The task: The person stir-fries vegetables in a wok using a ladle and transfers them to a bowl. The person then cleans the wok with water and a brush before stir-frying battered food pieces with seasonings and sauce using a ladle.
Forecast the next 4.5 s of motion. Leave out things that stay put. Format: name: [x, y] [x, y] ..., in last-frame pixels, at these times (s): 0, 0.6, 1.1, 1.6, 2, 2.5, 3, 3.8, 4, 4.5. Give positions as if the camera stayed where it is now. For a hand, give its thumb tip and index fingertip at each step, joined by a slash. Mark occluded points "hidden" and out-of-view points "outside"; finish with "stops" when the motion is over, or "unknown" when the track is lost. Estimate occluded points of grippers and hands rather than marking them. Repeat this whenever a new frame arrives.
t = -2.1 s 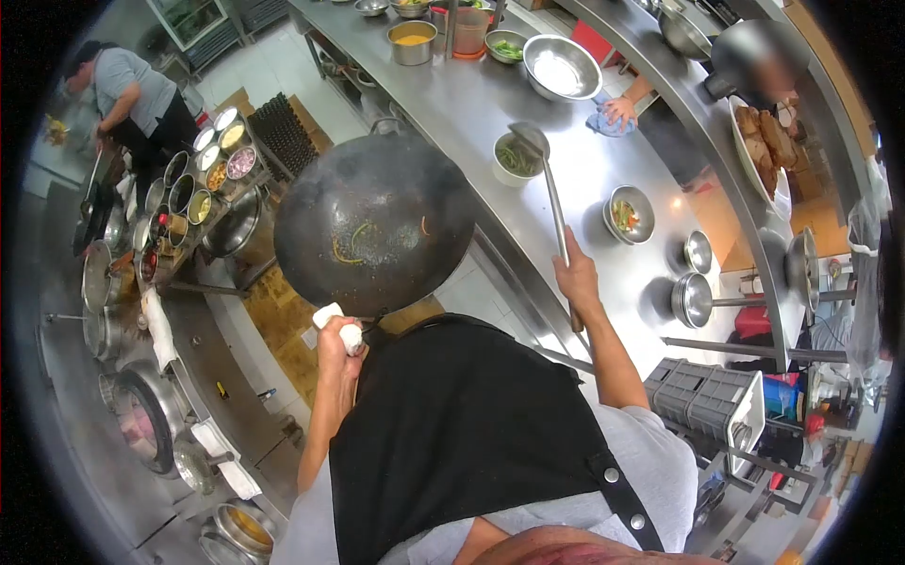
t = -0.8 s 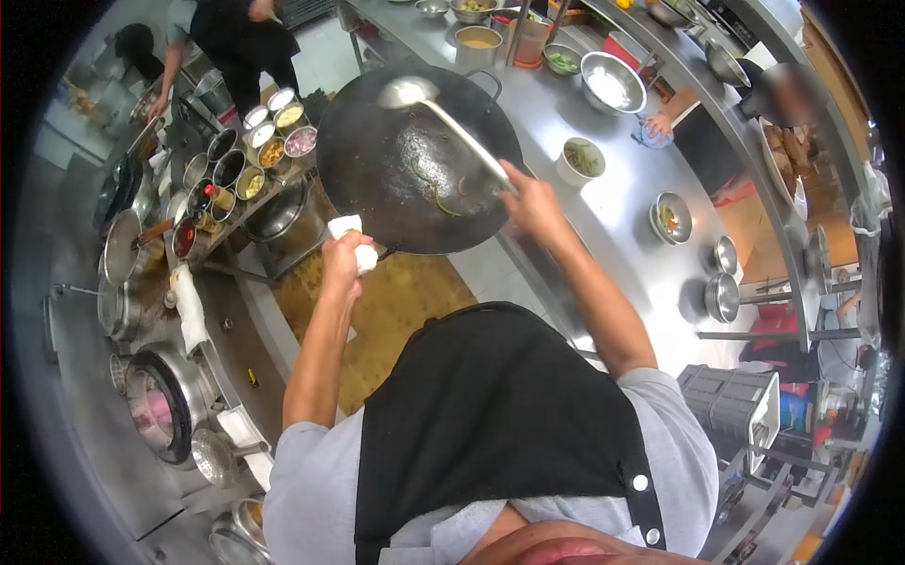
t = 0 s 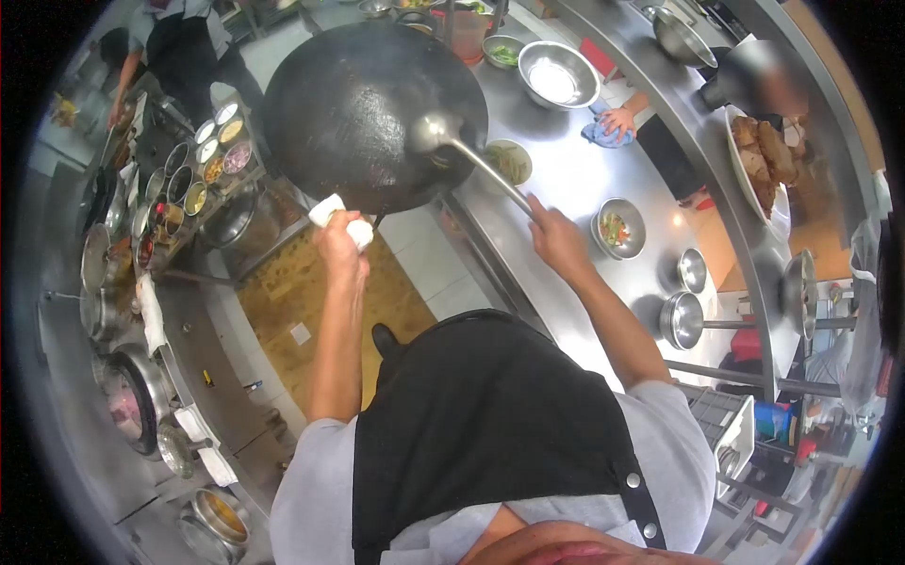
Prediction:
black wok: [375, 119] [372, 172] [266, 374] [171, 415] [142, 419] [128, 413] stops
long steel ladle: [484, 168] [517, 169] [269, 312] [142, 366] [84, 335] [86, 364] [77, 359] [75, 317] [84, 313] [78, 350]
small white cloth: [342, 220] [340, 268] [276, 448] [193, 478] [151, 455] [125, 425] stops
left hand: [351, 213]/[343, 207] [346, 258]/[345, 258] [274, 437]/[273, 441] [188, 472]/[191, 475] [147, 450]/[150, 452] [123, 423]/[125, 426] [126, 417]/[129, 418] stops
right hand: [536, 226]/[532, 196] [554, 239]/[552, 208] [319, 332]/[319, 320] [173, 364]/[180, 353] [102, 337]/[103, 331] [87, 363]/[90, 363] [79, 344]/[81, 344] [88, 322]/[85, 317] [91, 320]/[93, 320] [81, 336]/[82, 343]

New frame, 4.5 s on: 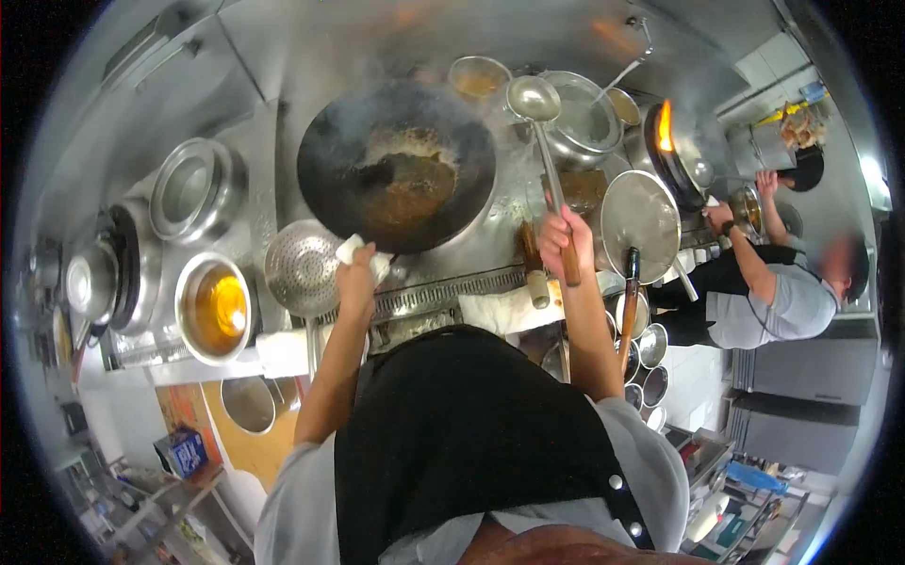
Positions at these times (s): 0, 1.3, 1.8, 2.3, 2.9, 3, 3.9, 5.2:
long steel ladle: [547, 167] [510, 183] [589, 135] [544, 91] [563, 119] [558, 109] [561, 102] [504, 190]
small white cloth: [363, 256] [338, 300] [324, 332] [333, 308] [319, 314] [319, 307] [321, 296] [297, 358]
left hand: [369, 246]/[371, 248] [354, 313]/[334, 299] [343, 338]/[310, 325] [350, 313]/[331, 300] [338, 318]/[306, 308] [339, 312]/[306, 301] [343, 301]/[329, 289] [310, 371]/[287, 354]
right hand: [567, 208]/[555, 200] [552, 221]/[538, 215] [566, 157]/[569, 156] [556, 104]/[559, 111] [576, 131]/[579, 137] [572, 124]/[574, 131] [573, 117]/[574, 124] [526, 211]/[519, 200]

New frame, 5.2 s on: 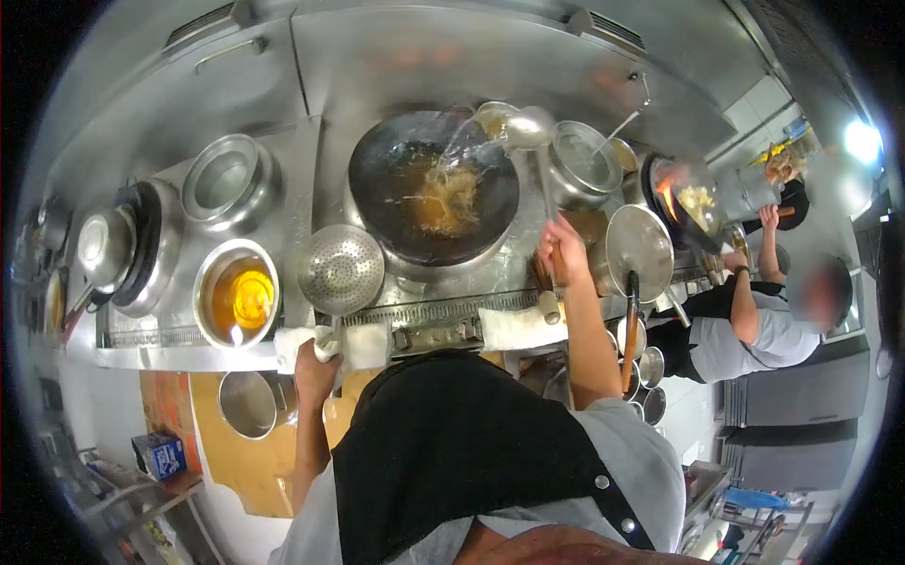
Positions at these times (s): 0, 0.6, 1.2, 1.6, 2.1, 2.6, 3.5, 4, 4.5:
long steel ladle: [546, 191] [561, 265] [562, 283] stops
small white cloth: [327, 343] [314, 355] [323, 370] [316, 418] [309, 379] [323, 374] [352, 334] [376, 300] [419, 256]
bamboo wok brush: [544, 290] [544, 290] [443, 236] [410, 196] [443, 223] [465, 204] [456, 219] [475, 167] [448, 225]
left hand: [340, 357]/[316, 339] [330, 368]/[305, 346] [336, 375]/[318, 367] [330, 419]/[311, 418] [322, 379]/[301, 372] [335, 373]/[314, 364] [370, 334]/[354, 330] [394, 299]/[396, 296] [425, 243]/[418, 244]
right hand: [551, 223]/[544, 214] [537, 298]/[551, 281] [463, 237]/[465, 228] [412, 211]/[420, 202] [457, 224]/[459, 216] [473, 200]/[479, 192] [490, 219]/[491, 214] [487, 183]/[491, 170] [479, 236]/[471, 224]

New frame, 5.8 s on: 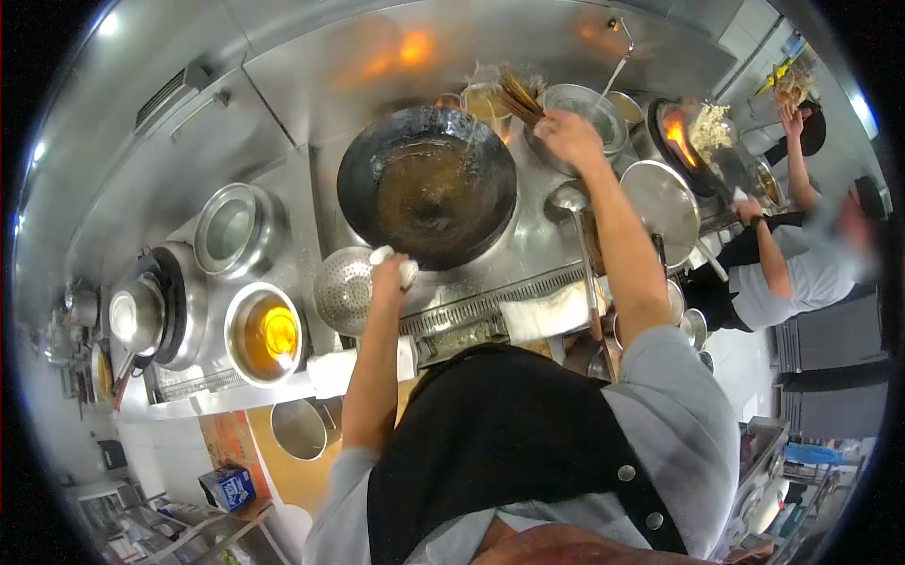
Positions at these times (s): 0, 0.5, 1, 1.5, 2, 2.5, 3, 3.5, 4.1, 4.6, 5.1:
black wok: [427, 188] [402, 188] [407, 189] [424, 173] [444, 177] [413, 206] [431, 190] stops
long steel ladle: [585, 268] [585, 268] [585, 268] [585, 268] [585, 268] [585, 268] [588, 245] [568, 227] [315, 342] [300, 345] [389, 293]
small white cloth: [394, 264] [349, 275] [345, 259] [364, 210] [396, 238] [379, 290] [422, 318] [410, 468] [389, 475] [354, 486] [334, 429]
bamboo wok brush: [526, 107] [569, 293] [594, 301] [562, 197] [410, 250] [544, 267] stops
left hand: [404, 252]/[403, 252] [357, 268]/[357, 266] [352, 254]/[355, 257] [377, 210]/[367, 201] [425, 248]/[396, 235] [384, 279]/[385, 278] [423, 303]/[425, 301] [423, 469]/[416, 469] [396, 472]/[396, 473] [359, 483]/[358, 487] [343, 428]/[342, 429]
right hand: [539, 135]/[547, 123] [574, 330]/[587, 312] [600, 338]/[610, 324] [581, 224]/[589, 208] [461, 270]/[456, 256] [568, 287]/[570, 279] [590, 299]/[596, 290] [573, 318]/[573, 308] [331, 370]/[327, 364] [309, 374]/[311, 372] [408, 357]/[396, 348]

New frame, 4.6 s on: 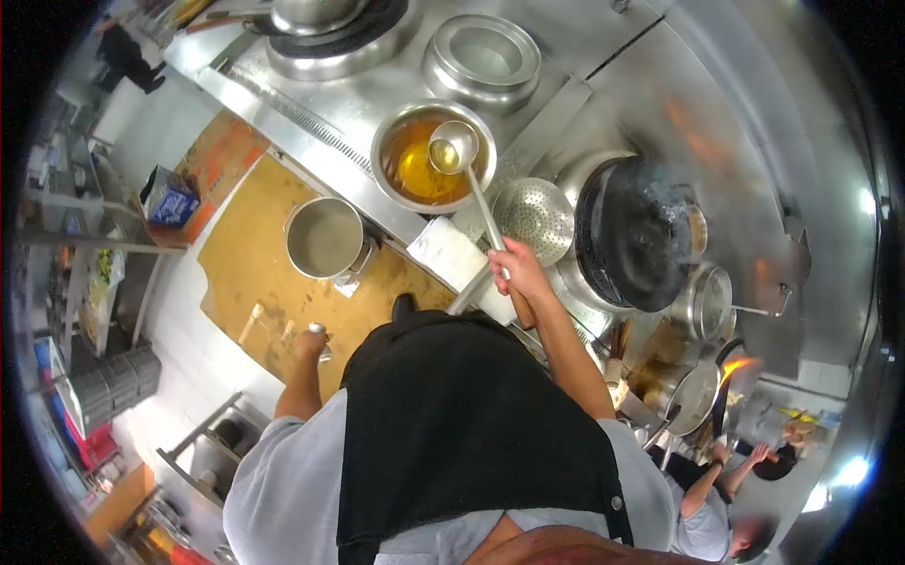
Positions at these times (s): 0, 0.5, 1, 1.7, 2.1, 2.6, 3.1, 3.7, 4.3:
long steel ladle: [486, 215] [671, 308] [664, 341] [633, 488] [615, 494] [606, 483] [596, 479] [604, 486] [642, 436]
small white cloth: [318, 335] [366, 278] [373, 302] [408, 318] [427, 328] [428, 307] [426, 297] [433, 316] [489, 376]
left hand: [328, 338]/[319, 339] [377, 286]/[370, 284] [378, 311]/[371, 301] [394, 350]/[392, 341] [424, 343]/[422, 335] [420, 323]/[419, 316] [418, 313]/[418, 304] [426, 335]/[426, 326] [492, 386]/[488, 369]
right hand: [491, 253]/[487, 250] [631, 354]/[621, 337] [630, 353]/[642, 350] [603, 478]/[599, 478] [582, 489]/[584, 482] [579, 480]/[579, 475] [581, 477]/[579, 474] [593, 494]/[593, 487] [630, 467]/[629, 453]

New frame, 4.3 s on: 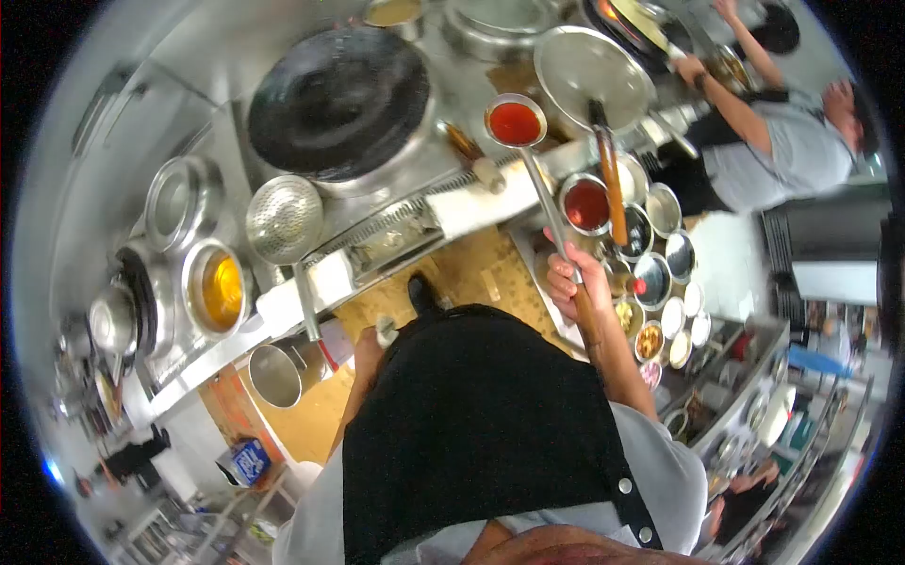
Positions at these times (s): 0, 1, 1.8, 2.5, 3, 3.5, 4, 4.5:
long steel ladle: [543, 198] [434, 117] [522, 170] stops
small white cloth: [386, 332] [354, 242] [441, 320] [448, 376] [418, 328] [372, 325] [396, 346] [417, 365]
handful of golden garlic pieces: hidden hidden hidden [643, 331] [617, 264] [343, 101] stops
left hand: [395, 336]/[383, 328] [359, 255]/[350, 235] [444, 338]/[440, 317] [451, 388]/[443, 370] [418, 341]/[411, 327] [379, 342]/[370, 327] [402, 396]/[400, 388] [425, 381]/[417, 373]
right hand: [571, 244]/[552, 232] [439, 164]/[445, 125] [577, 337]/[579, 332] [653, 332]/[651, 336] [607, 275]/[606, 274] [497, 200]/[499, 196] [627, 337]/[626, 336] [621, 314]/[624, 310]

